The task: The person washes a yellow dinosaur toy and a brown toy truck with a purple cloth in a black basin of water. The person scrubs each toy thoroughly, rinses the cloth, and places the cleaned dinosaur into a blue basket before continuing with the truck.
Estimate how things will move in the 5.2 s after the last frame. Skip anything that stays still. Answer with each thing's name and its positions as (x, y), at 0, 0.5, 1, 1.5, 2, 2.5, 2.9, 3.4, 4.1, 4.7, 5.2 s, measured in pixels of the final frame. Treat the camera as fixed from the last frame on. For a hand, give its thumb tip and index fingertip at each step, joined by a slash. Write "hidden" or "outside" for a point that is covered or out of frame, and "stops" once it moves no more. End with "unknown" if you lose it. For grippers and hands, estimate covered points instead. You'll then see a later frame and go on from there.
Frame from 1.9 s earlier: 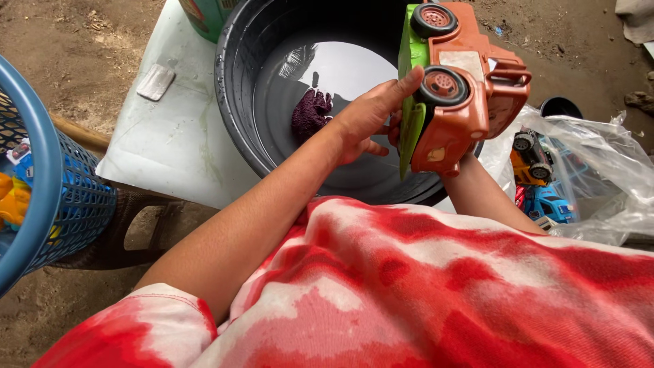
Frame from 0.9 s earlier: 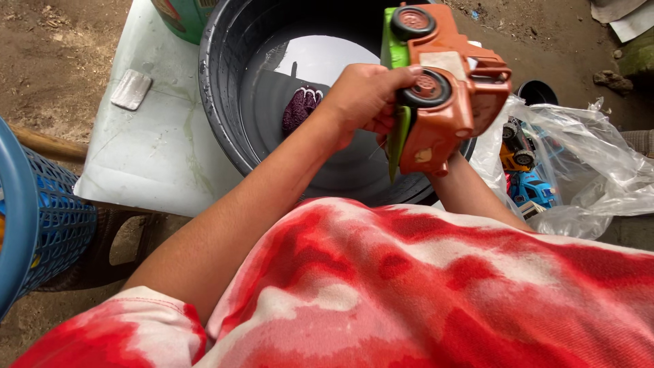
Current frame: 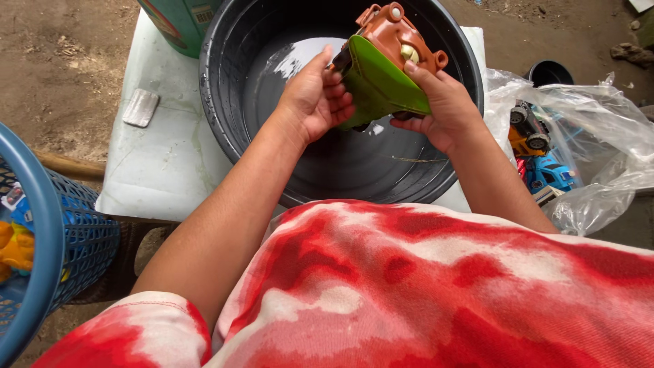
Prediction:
brown toy truck with green base: (388, 67) (370, 64) (371, 66) (374, 58) (397, 62) (398, 73) (392, 82) (404, 84) (398, 85) (420, 93) (417, 90)
purple cloth: (299, 116) (299, 116) (310, 116) (319, 117) (325, 135) (392, 50) (458, 68) (468, 83) (470, 92) (500, 42) (459, 65)
left hand: (323, 51)/(331, 80) (246, 72)/(260, 80) (298, 55)/(293, 70) (316, 130)/(295, 104) (316, 117)/(312, 114) (382, 52)/(381, 60) (436, 85)/(433, 71) (439, 95)/(440, 84) (446, 102)/(440, 95) (476, 49)/(475, 39) (436, 81)/(432, 71)
right hand: (412, 64)/(404, 66) (398, 57)/(396, 60) (384, 63)/(401, 55) (421, 42)/(419, 49) (446, 56)/(430, 66) (420, 91)/(408, 99) (426, 110)/(419, 110) (432, 111)/(425, 113) (433, 115)/(423, 118) (443, 114)/(434, 111) (436, 115)/(435, 108)

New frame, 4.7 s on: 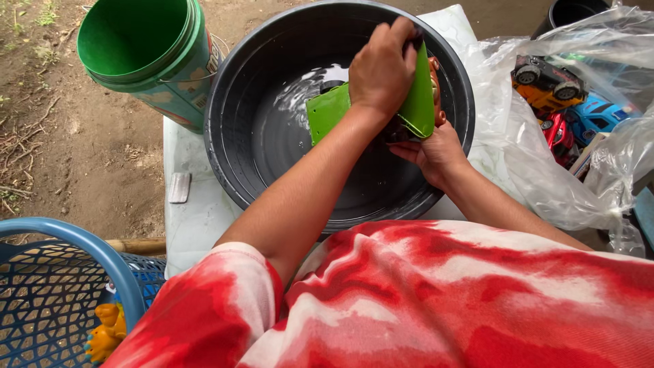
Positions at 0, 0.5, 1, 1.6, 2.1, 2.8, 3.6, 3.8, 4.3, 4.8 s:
brown toy truck with green base: (383, 98) (377, 98) (375, 97) (375, 92) (374, 95) (369, 99) (372, 90) (375, 90) stops
purple cloth: (414, 41) (390, 73) (379, 75) (344, 131) (332, 174) (332, 174) (374, 158) (359, 162) (375, 165) (365, 163)
left hand: (413, 42)/(409, 33) (388, 85)/(380, 78) (377, 88)/(369, 86) (346, 116)/(346, 110) (336, 122)/(338, 117) (335, 213)/(341, 212) (377, 139)/(378, 139) (390, 141)/(391, 141) (348, 120)/(352, 123) (146, 169)/(79, 179)
right hand: (411, 110)/(404, 109) (402, 115)/(402, 106) (404, 112)/(404, 108) (411, 109)/(406, 108) (406, 110)/(404, 109) (400, 116)/(400, 114) (410, 105)/(396, 111) (422, 104)/(401, 116) (425, 96)/(409, 111) (427, 90)/(411, 106)

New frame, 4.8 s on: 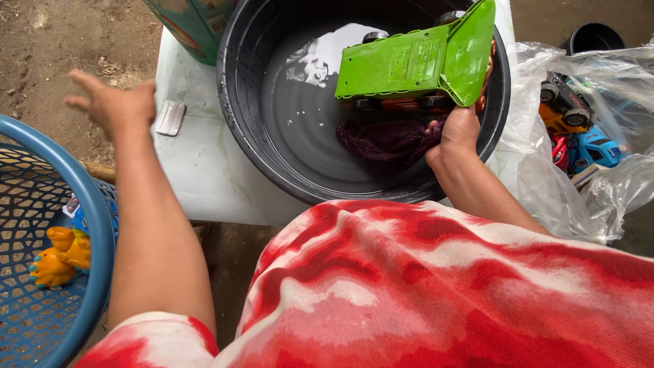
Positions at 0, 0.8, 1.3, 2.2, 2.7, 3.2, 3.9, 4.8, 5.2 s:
brown toy truck with green base: (419, 61) (422, 66) (413, 67) (398, 82) (406, 83) (397, 73) (390, 85) (382, 82) (380, 93)
purple cloth: (386, 140) (419, 143) (409, 145) (429, 70) (354, 56) (444, 74) (464, 57) (420, 63) (325, 80)
left hand: (152, 87)/(73, 77) (428, 120)/(424, 121) (405, 156)/(404, 146) (411, 82)/(400, 74) (346, 43)/(332, 31) (435, 97)/(431, 77) (445, 74)/(443, 63) (421, 72)/(405, 81) (322, 35)/(317, 51)
right hand: (472, 80)/(449, 94) (473, 89)/(449, 98) (466, 81)/(442, 95) (413, 112)/(413, 114) (421, 115)/(419, 116) (415, 115)/(417, 110) (405, 121)/(415, 112) (402, 119)/(416, 110) (399, 127)/(434, 105)

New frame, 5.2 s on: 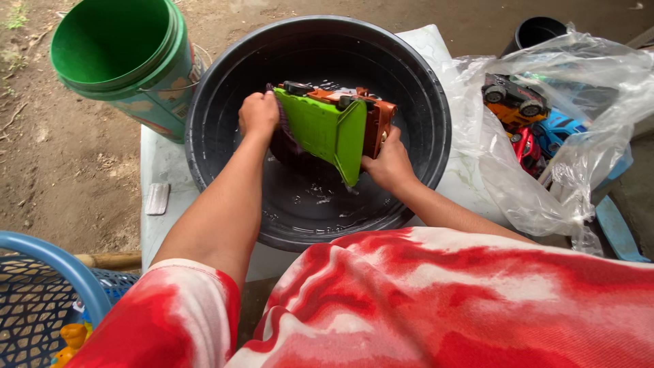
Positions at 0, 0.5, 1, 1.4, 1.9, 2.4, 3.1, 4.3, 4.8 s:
brown toy truck with green base: (333, 128) (339, 112) (344, 121) (351, 106) (340, 105) (347, 103) (347, 101) (353, 91) (346, 96)
purple cloth: (283, 128) (307, 134) (297, 144) (314, 157) (368, 107) (369, 160) (353, 114) (348, 116) (340, 122)
left hand: (269, 91)/(270, 104) (294, 95)/(292, 100) (284, 115)/(271, 115) (305, 136)/(309, 140) (362, 120)/(353, 111) (366, 160)/(357, 163) (352, 120)/(340, 119) (346, 116)/(341, 110) (337, 118)/(328, 115)
right hand: (359, 154)/(386, 126) (371, 153)/(385, 107) (365, 141)/(396, 120) (374, 135)/(372, 133) (357, 146)/(359, 141) (371, 129)/(367, 131) (358, 137)/(352, 136) (360, 137)/(355, 142) (353, 143)/(347, 150)

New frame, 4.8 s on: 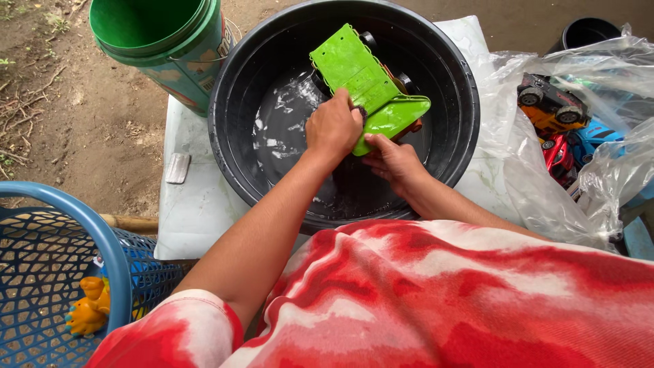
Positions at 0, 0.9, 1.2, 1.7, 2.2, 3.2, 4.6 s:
brown toy truck with green base: (369, 87) (364, 88) (364, 86) (359, 97) (354, 100) (356, 102) (351, 98)
purple cloth: (360, 112) (362, 120) (362, 127) (355, 126) (354, 121) (350, 163) (342, 166)
left hand: (357, 108)/(349, 105) (362, 121)/(354, 116) (354, 129)/(351, 123) (356, 125)/(349, 119) (358, 123)/(351, 120) (368, 123)/(358, 121) (343, 139)/(339, 145)
right hand: (371, 135)/(365, 142) (373, 135)/(370, 139) (363, 143)/(364, 142) (361, 145)/(364, 149) (353, 160)/(378, 149) (355, 171)/(395, 145) (356, 159)/(375, 140)

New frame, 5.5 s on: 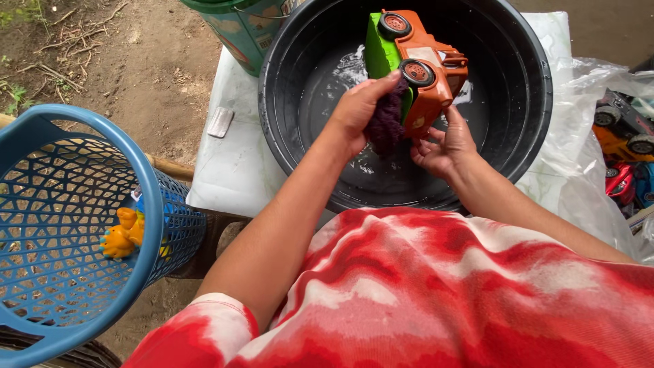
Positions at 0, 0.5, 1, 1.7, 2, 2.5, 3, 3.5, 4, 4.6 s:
brown toy truck with green base: (417, 72) (402, 69) (398, 81) (424, 77) (425, 82) (422, 82) (417, 84) (418, 85) (416, 86) (419, 79)
purple cloth: (386, 121) (389, 100) (383, 154) (411, 92) (403, 98) (419, 113) (419, 110) (416, 77) (428, 68) (438, 129)
left hand: (394, 75)/(403, 80) (392, 103)/(382, 96) (375, 156)/(380, 149) (403, 99)/(405, 101) (391, 107)/(395, 96) (415, 122)/(415, 117) (415, 103)/(417, 99) (418, 80)/(421, 64) (430, 67)/(426, 62) (435, 134)/(430, 121)
right hand: (448, 99)/(419, 122) (429, 110)/(431, 109) (399, 133)/(456, 92) (433, 101)/(431, 115) (433, 105)/(432, 116) (432, 108)/(424, 118) (430, 107)/(423, 120) (423, 111)/(419, 121) (423, 111)/(417, 121) (434, 99)/(427, 119)

